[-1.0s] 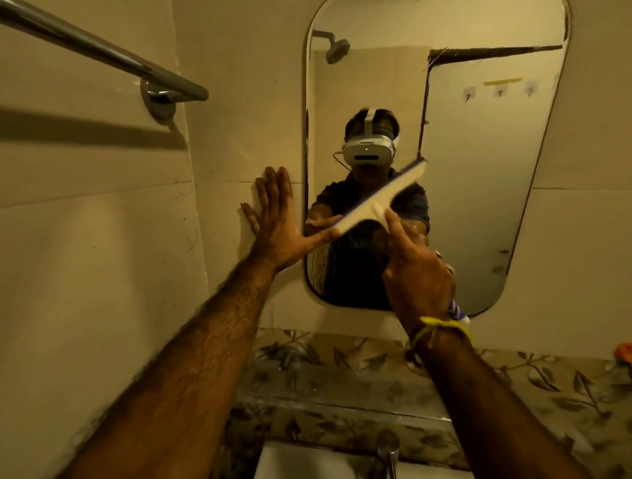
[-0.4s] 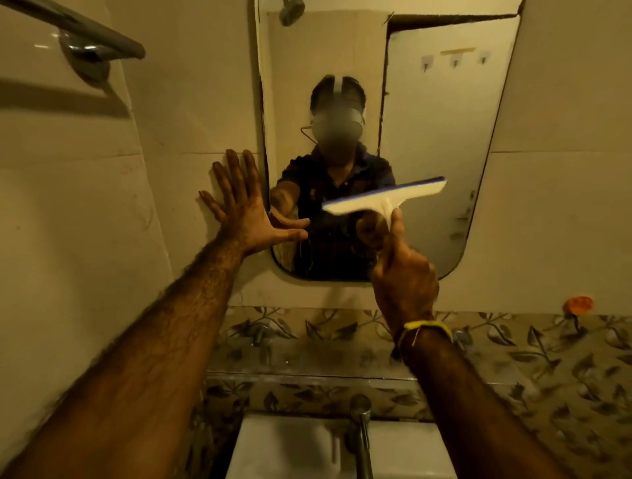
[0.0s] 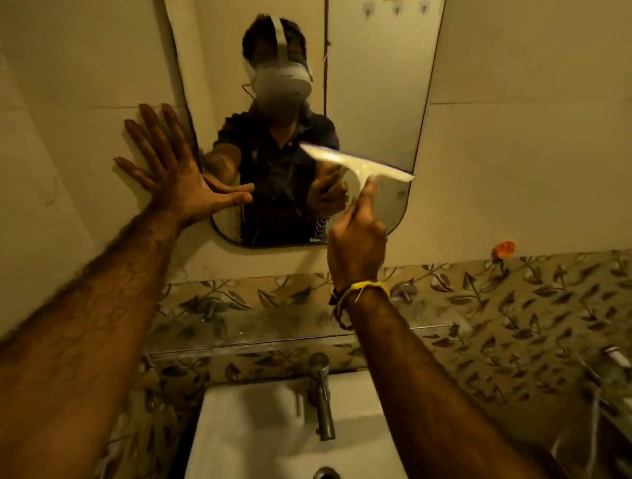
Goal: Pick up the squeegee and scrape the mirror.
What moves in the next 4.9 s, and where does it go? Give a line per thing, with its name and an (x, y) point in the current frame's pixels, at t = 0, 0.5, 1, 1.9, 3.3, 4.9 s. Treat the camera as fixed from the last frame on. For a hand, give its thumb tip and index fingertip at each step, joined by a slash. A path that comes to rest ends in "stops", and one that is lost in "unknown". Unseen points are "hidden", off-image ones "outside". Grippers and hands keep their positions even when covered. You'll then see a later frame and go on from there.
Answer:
white squeegee with blue striped handle: (361, 170) (344, 184) (327, 151) (264, 170) (366, 218) (201, 203)
left hand: (257, 190)/(172, 114) (257, 189)/(174, 120) (233, 155)/(171, 114) (219, 173)/(158, 115) (259, 219)/(188, 163) (108, 144)/(95, 118)
right hand: (358, 200)/(381, 171) (341, 210)/(366, 185) (321, 174)/(343, 152) (286, 212)/(272, 164) (364, 238)/(378, 218) (205, 212)/(207, 198)

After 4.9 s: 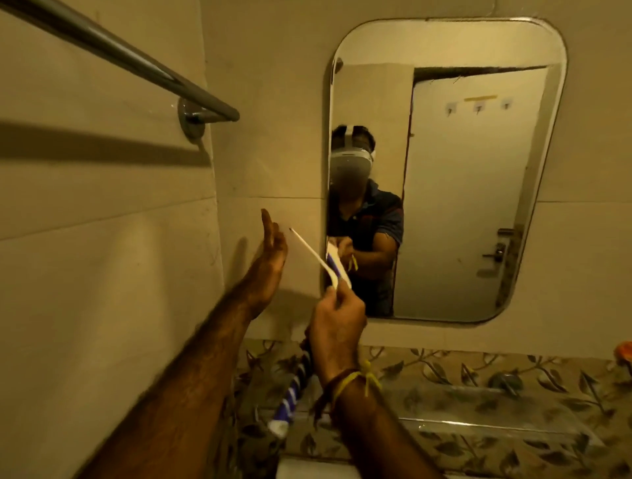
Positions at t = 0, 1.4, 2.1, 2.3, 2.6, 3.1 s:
white squeegee with blue striped handle: (332, 275) (414, 148) (445, 308) (465, 275) (518, 354) outside
left hand: (286, 229)/(267, 207) (345, 214)/(313, 186) (373, 304)/(345, 266) (415, 326)/(390, 280) (502, 463)/(484, 419) outside
right hand: (336, 283)/(335, 271) (413, 169)/(432, 135) (449, 338)/(460, 302) (467, 295)/(476, 267) (527, 373)/(527, 351) outside

